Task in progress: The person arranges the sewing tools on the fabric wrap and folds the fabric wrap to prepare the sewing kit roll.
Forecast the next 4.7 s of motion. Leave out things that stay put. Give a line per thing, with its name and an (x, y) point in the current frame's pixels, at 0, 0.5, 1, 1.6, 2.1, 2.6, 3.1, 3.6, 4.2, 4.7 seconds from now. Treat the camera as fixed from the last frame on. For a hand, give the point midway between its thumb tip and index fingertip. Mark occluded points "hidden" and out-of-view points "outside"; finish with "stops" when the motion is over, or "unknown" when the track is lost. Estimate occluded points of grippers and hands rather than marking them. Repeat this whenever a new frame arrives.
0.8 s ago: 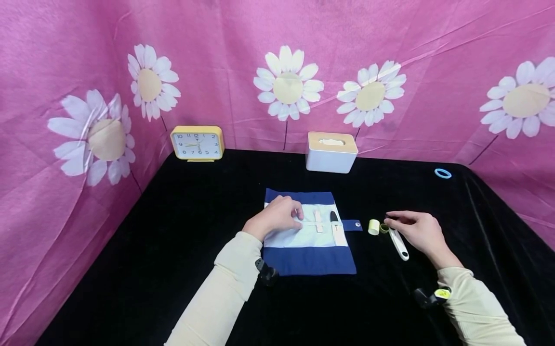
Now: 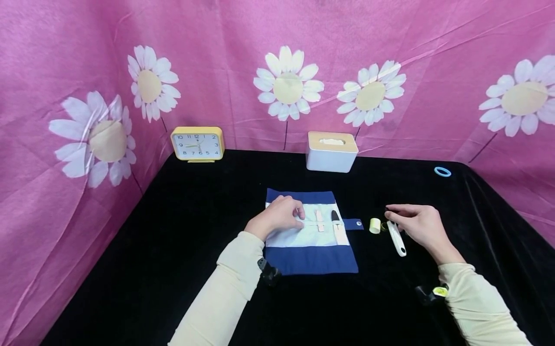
white thread snips with black cap: (395, 236) (372, 228) (337, 217) (313, 203) stops
right hand: (395, 212) (371, 204) (338, 196) (323, 183) (325, 183) (322, 187) (321, 189) stops

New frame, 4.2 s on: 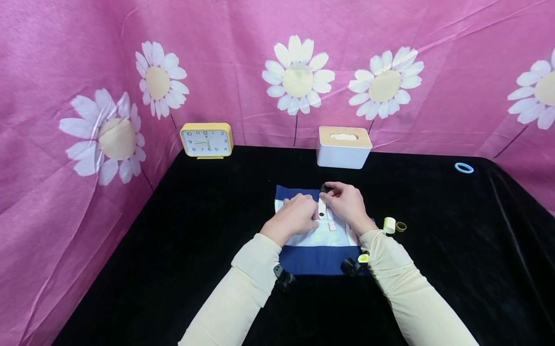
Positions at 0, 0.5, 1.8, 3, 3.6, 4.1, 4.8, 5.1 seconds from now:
white thread snips with black cap: (323, 202) (322, 202) (319, 208) (321, 225) stops
left hand: (322, 226) (323, 224) (322, 224) (321, 225) (321, 227) (319, 226) (300, 220) (298, 225)
right hand: (330, 189) (329, 189) (325, 193) (325, 207) (325, 211) (325, 213) (342, 196) (381, 202)

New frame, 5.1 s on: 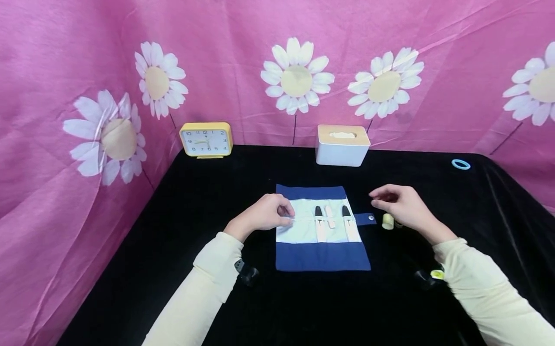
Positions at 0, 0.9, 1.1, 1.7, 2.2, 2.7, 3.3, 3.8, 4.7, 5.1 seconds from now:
brass thimble ring: (398, 224) (399, 223) (399, 223) (399, 221) (401, 208) (373, 205) (338, 205) (318, 208) (308, 210) (307, 212)
right hand: (379, 199) (410, 224) (410, 224) (410, 224) (411, 211) (382, 207) (346, 208) (326, 209) (315, 212) (315, 212)

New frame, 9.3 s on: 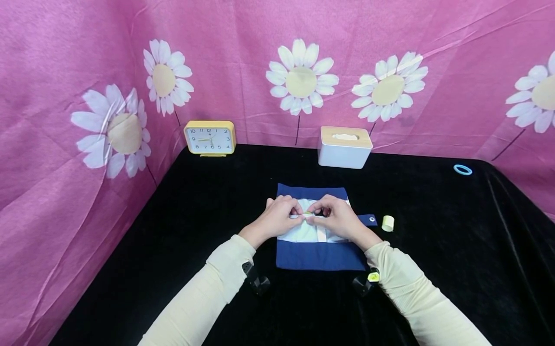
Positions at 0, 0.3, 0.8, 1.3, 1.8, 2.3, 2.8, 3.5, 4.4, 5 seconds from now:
left hand: (308, 220) (308, 220) (307, 220) (308, 220) (306, 220) (299, 221) (295, 220) stops
right hand: (314, 217) (314, 218) (314, 219) (314, 218) (314, 218) (315, 216) (323, 210) (365, 208) (389, 207) (400, 211)

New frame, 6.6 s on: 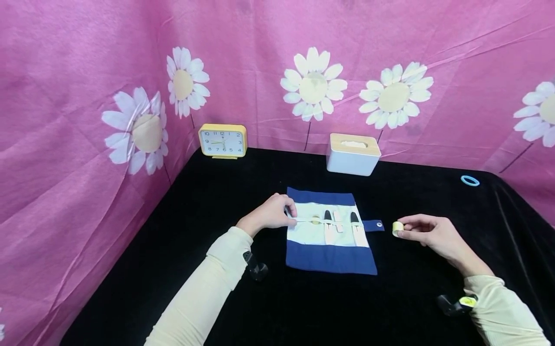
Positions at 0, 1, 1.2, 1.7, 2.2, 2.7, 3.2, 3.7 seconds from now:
pale yellow thread spool: (398, 229) (356, 212) (342, 209) (318, 206) (303, 208) stops
right hand: (407, 231) (364, 212) (350, 211) (324, 207) (310, 209) stops

